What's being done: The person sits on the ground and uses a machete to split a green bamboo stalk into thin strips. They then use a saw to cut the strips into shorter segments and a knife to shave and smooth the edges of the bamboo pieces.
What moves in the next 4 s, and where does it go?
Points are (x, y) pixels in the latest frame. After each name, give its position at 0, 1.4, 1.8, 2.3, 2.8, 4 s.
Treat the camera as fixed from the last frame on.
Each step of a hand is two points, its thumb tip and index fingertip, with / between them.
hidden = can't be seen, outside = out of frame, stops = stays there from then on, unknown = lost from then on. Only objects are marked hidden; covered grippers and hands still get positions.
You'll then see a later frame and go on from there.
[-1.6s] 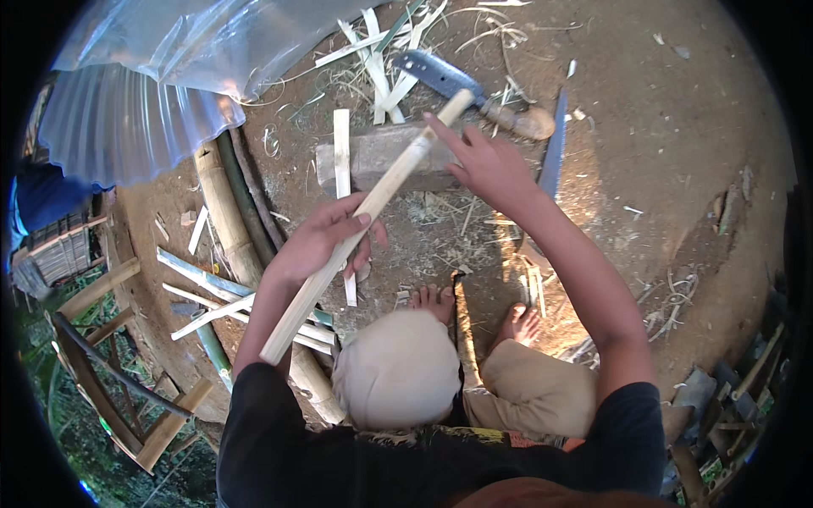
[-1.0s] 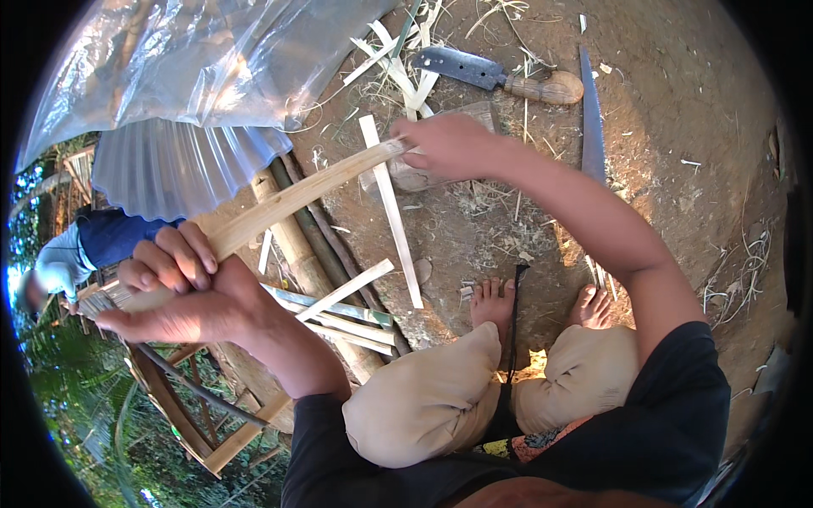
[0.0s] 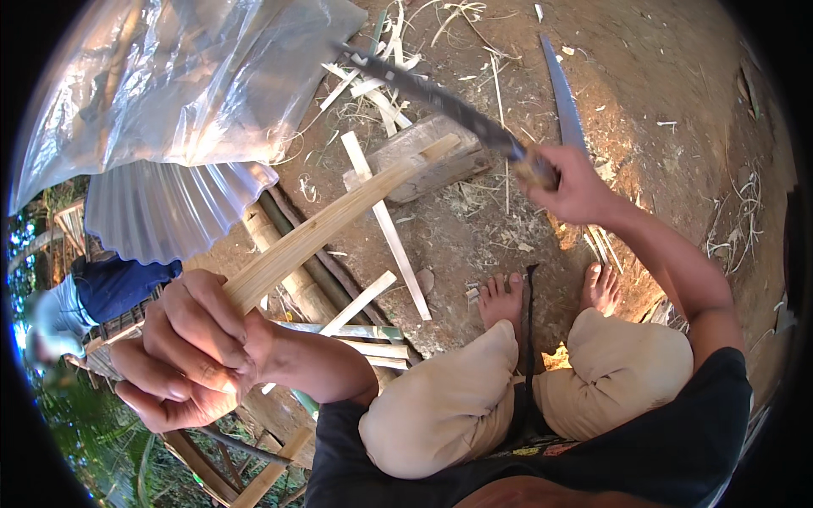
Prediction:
bamboo strip with green back: (337, 216) (390, 232) (383, 225) (372, 233) (363, 226) (305, 236)
machete with wooden handle: (470, 121) (426, 272) (428, 252) (487, 154) (476, 153) (530, 148)
left hand: (121, 395)/(172, 392) (222, 493)/(275, 457) (221, 485)/(281, 461) (200, 470)/(259, 445) (180, 439)/(243, 429) (136, 295)/(148, 298)
right hand: (522, 185)/(522, 171) (492, 264)/(499, 238) (501, 250)/(504, 227) (511, 192)/(519, 180) (512, 180)/(518, 166) (540, 166)/(553, 167)

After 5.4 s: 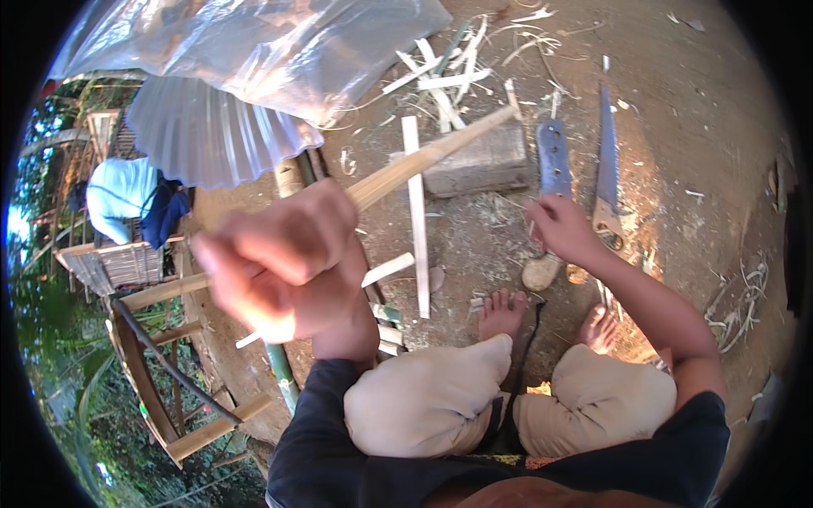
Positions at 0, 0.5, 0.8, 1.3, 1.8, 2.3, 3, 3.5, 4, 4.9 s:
bamboo strip with green back: (394, 175) (373, 201) (348, 191) (345, 208) (370, 214) (376, 232) (449, 198) (392, 232) (325, 228) (400, 213)
machete with wooden handle: (554, 188) (557, 197) (572, 188) (373, 249) (390, 246) (379, 289) (371, 295) (440, 213) (445, 211) (482, 215)
left hand: (191, 260)/(289, 281) (84, 285)/(156, 318) (94, 216)/(141, 239) (140, 287)/(125, 285) (166, 307)/(158, 329) (184, 337)/(167, 332) (198, 333)/(190, 312) (226, 306)/(219, 276) (248, 355)/(254, 342) (253, 386)/(252, 389)
right hand: (527, 210)/(532, 220) (549, 233)/(572, 216) (564, 213)/(579, 194) (485, 309)/(452, 241) (489, 306)/(460, 254) (497, 312)/(470, 270) (499, 296)/(470, 254) (486, 255)/(468, 214) (503, 247)/(485, 212) (524, 242)/(511, 212)

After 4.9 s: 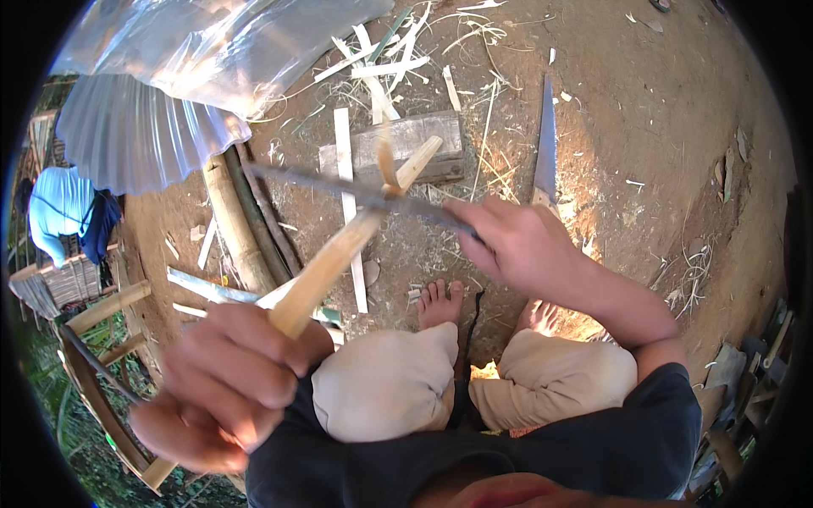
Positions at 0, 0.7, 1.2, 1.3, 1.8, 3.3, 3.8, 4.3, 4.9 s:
bamboo strip with green back: (356, 236) (381, 207) (367, 197) (349, 209) (348, 206) (440, 124) (466, 135) (491, 159) (372, 124)
machete with wooden handle: (426, 212) (460, 156) (469, 149) (454, 152) (459, 149) (510, 183) stops
left hand: (231, 445)/(230, 448) (246, 444)/(235, 440) (215, 446)/(217, 431) (209, 439)/(208, 426) (180, 409)/(192, 406) (285, 155)/(292, 140) (340, 189)/(341, 179) (468, 208)/(483, 232) (388, 170)/(406, 155)
right hand: (472, 242)/(458, 212) (477, 199)/(475, 183) (493, 186)/(497, 179) (489, 182)/(495, 176) (494, 173)/(500, 169) (544, 118)/(528, 110) (576, 94)/(569, 101) (524, 67)/(509, 84) (513, 210)/(527, 172)

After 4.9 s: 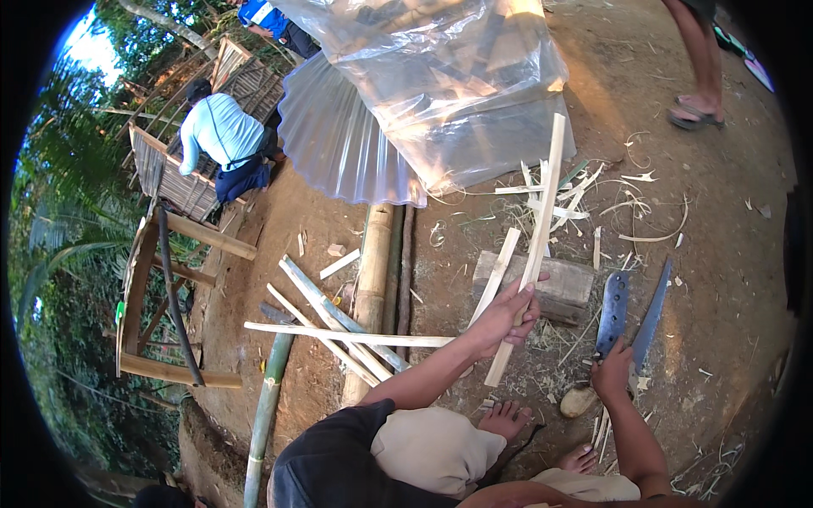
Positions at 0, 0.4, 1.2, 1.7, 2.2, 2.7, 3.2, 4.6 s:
bamboo strip with green back: (536, 251) (537, 243) (559, 283) (557, 302) (559, 293) (544, 327) (537, 336) (549, 316)
machete with wooden handle: (607, 340) (619, 339) (533, 312) (531, 325) (561, 316) (546, 339) (534, 337) (582, 281)
left hand: (533, 290)/(548, 285) (527, 282)/(541, 283) (537, 332)/(540, 341) (543, 342)/(545, 352) (545, 338)/(544, 350) (533, 355)/(537, 355) (537, 364)/(536, 372) (528, 361)/(530, 370)
right hand: (598, 366)/(623, 337) (605, 355)/(622, 341) (575, 335)/(556, 301) (574, 346)/(557, 316) (602, 324)/(589, 303) (569, 371)/(580, 356) (564, 360)/(568, 350) (612, 303)/(613, 302)

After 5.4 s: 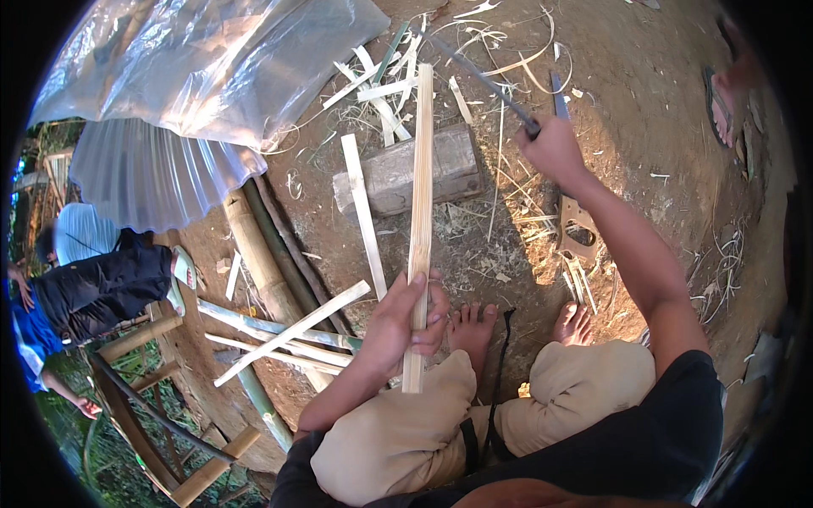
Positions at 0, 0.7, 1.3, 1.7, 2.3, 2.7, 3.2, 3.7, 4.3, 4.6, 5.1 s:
bamboo strip with green back: (420, 229) (403, 232) (407, 224) (425, 238) (402, 209) (344, 175) (333, 189) (432, 221) (465, 184) (468, 194) (452, 203)
machete with wooden handle: (502, 95) (421, 203) (441, 183) (435, 208) (531, 73) (469, 163) (502, 133) (588, 60) (451, 235) (439, 210) (483, 124)
left hand: (420, 277)/(439, 279) (418, 262)/(437, 273) (419, 262)/(431, 269) (431, 277)/(441, 289) (410, 283)/(426, 291) (382, 206)/(392, 195) (246, 235)/(230, 248) (373, 273)/(366, 276) (459, 256)/(470, 267) (463, 269)/(468, 281) (444, 261)/(451, 274)
right hand: (519, 137)/(530, 140) (483, 190)/(484, 184) (491, 189)/(492, 182) (490, 184)/(488, 175) (546, 103)/(558, 106) (456, 222)/(488, 221) (492, 213)/(515, 189) (561, 108)/(578, 102) (511, 217)/(512, 204) (498, 186)/(502, 180) (529, 153)/(532, 153)

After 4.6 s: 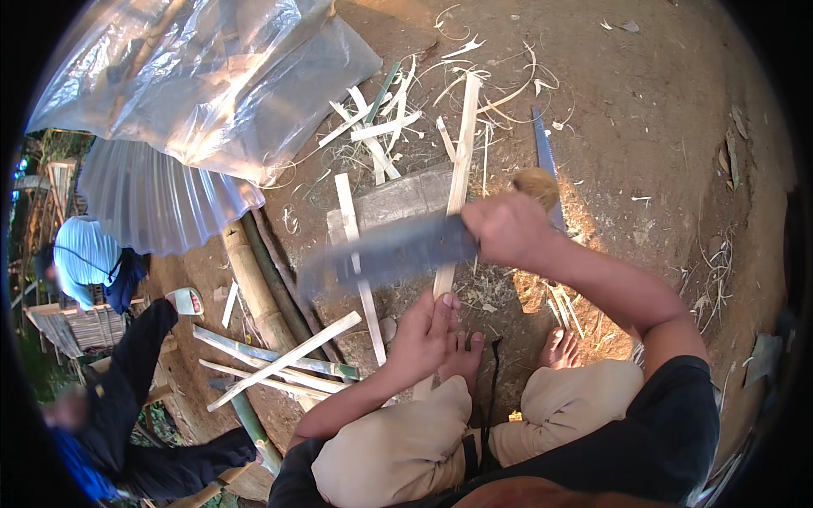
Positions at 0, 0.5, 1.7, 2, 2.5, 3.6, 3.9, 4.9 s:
bamboo strip with green back: (451, 229) (436, 237) (413, 209) (413, 223) (429, 247) (354, 241) (384, 219) (394, 270)
machete with wooden handle: (426, 244) (468, 162) (505, 130) (430, 254) (470, 113) (502, 171) (484, 183) (484, 208)
pale bamboo strip: (358, 267) (358, 267) (358, 267) (358, 267) (358, 267) (358, 267) (358, 267) (355, 205)
left hand: (447, 298)/(453, 309) (429, 290)/(436, 303) (413, 280)/(434, 289) (418, 285)/(436, 298) (426, 303)/(439, 322) (380, 282)/(376, 281) (407, 297)/(391, 288) (383, 258)/(410, 265)
right hand: (481, 221)/(484, 214) (511, 188)/(514, 188) (527, 166)/(534, 163) (479, 237)/(486, 232) (501, 162)/(502, 155) (511, 202)/(526, 204) (499, 210)/(514, 209) (488, 251)/(504, 243)

